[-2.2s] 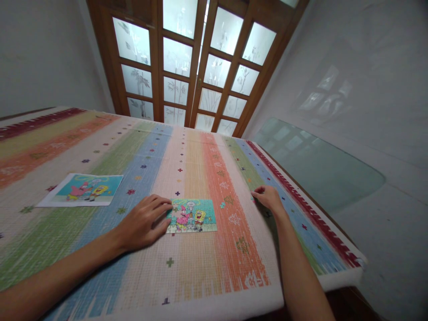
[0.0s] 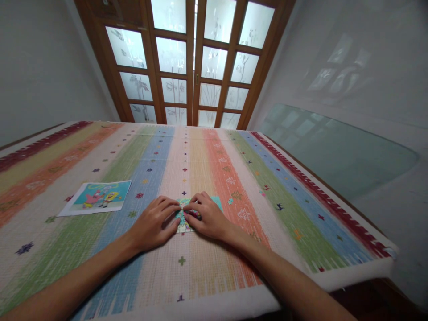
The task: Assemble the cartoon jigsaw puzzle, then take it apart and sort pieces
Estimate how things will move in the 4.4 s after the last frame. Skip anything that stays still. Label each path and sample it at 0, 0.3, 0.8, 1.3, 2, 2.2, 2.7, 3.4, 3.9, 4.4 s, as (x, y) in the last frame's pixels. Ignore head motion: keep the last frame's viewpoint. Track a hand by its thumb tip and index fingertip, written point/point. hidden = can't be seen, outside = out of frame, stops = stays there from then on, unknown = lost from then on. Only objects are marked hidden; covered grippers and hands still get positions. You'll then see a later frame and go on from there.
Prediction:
small turquoise jigsaw piece: (231, 202) (231, 202) (231, 202) (231, 202) (231, 202) (230, 201) (229, 201) (189, 210) (188, 207) hidden
right hand: (184, 216)/(181, 214) (184, 216)/(181, 216) (184, 217)/(182, 218) (184, 221)/(181, 216) (183, 224)/(183, 216) (209, 200)/(205, 199) (231, 202)/(230, 202) (193, 212)/(189, 212) (192, 218)/(187, 213) (184, 230)/(181, 214)

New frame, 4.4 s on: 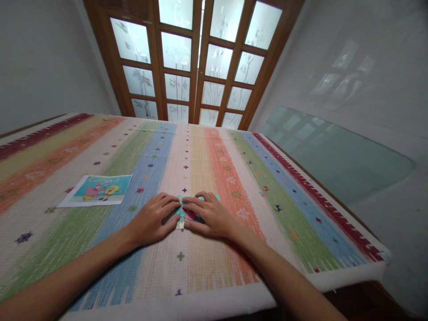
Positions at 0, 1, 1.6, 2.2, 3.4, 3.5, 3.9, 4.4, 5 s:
small pinkish jigsaw piece: (263, 193) (263, 193) (262, 194) (198, 205) hidden hidden hidden hidden hidden
right hand: (183, 227)/(181, 211) (215, 193)/(212, 192) (262, 197)/(260, 197) (199, 207)/(195, 205) (189, 226)/(186, 221) (188, 227)/(186, 222) (188, 226)/(187, 220) (185, 227)/(187, 221) (217, 226)/(209, 195)

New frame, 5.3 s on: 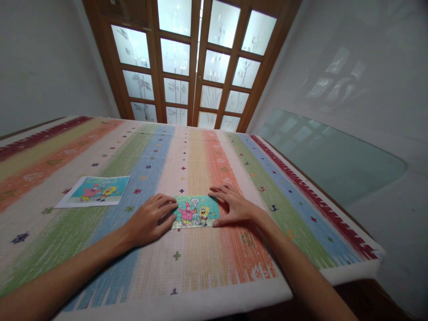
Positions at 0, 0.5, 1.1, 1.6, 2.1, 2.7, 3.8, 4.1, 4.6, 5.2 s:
left hand: (175, 215)/(181, 208) (174, 214)/(181, 206) (176, 222)/(178, 196) (176, 221)/(184, 200) (176, 223)/(190, 211) (172, 222)/(181, 197) (174, 216)/(180, 198) (171, 207)/(175, 193) (162, 208)/(167, 198) (85, 215)/(101, 197)
right hand: (214, 229)/(206, 196) (215, 229)/(208, 197) (210, 220)/(205, 200) (205, 218)/(198, 210) (207, 224)/(199, 210) (217, 228)/(212, 192) (212, 220)/(210, 200) (213, 211)/(209, 200) (218, 201)/(216, 201) (217, 202)/(215, 205)

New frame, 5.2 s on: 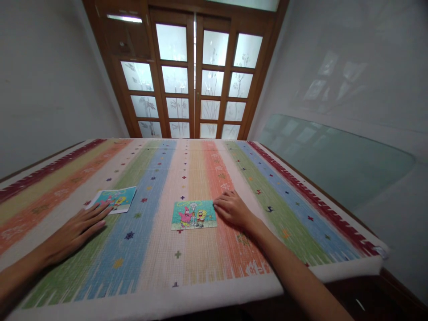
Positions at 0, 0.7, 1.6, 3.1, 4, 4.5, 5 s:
cartoon reference picture sheet: (112, 201) (166, 181) (189, 187) stops
left hand: (102, 222)/(114, 207) (167, 195)/(171, 189) (183, 192)/(189, 187) (168, 227)/(174, 197) (171, 227)/(176, 200) (167, 227)/(174, 200) (171, 228)/(178, 200)
right hand: (214, 206)/(213, 209) (211, 220)/(211, 210) (207, 220)/(205, 208) (209, 224)/(204, 197) (207, 227)/(204, 201) stops

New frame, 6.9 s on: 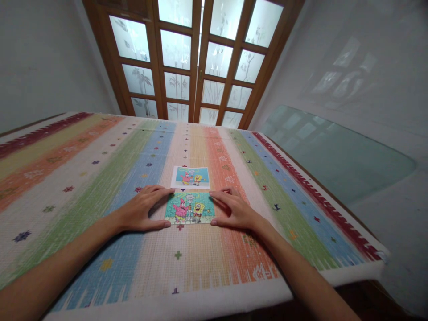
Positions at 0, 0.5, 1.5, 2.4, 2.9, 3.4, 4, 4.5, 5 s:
cartoon jigsaw puzzle: (190, 207) (190, 207) (190, 207) (224, 198) (238, 189) (234, 180) stops
left hand: (169, 222)/(175, 193) (171, 223)/(177, 193) (169, 207)/(177, 190) (170, 207)/(177, 192) (171, 207)/(177, 192) (171, 207)/(177, 193) (174, 216)/(184, 199) (177, 223)/(188, 200) (177, 224)/(188, 202)
right hand: (212, 225)/(208, 196) (211, 225)/(207, 194) (196, 234)/(189, 209) (211, 209)/(209, 201) (221, 201)/(222, 188) (220, 190)/(220, 179) (209, 214)/(202, 193) (202, 230)/(194, 206) (202, 229)/(195, 206)

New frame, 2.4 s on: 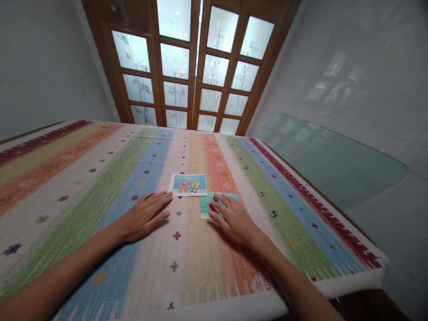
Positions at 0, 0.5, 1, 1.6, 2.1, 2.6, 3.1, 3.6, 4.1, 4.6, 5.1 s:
cartoon jigsaw puzzle: (221, 206) (235, 196) (231, 187) stops
left hand: (167, 215)/(175, 200) (168, 216)/(174, 200) (169, 216)/(174, 201) (171, 225)/(182, 207) (174, 232)/(185, 209) stops
right hand: (208, 217)/(207, 209) (219, 208)/(220, 195) (218, 197)/(218, 186) (207, 222)/(199, 201) (199, 239)/(192, 214) stops

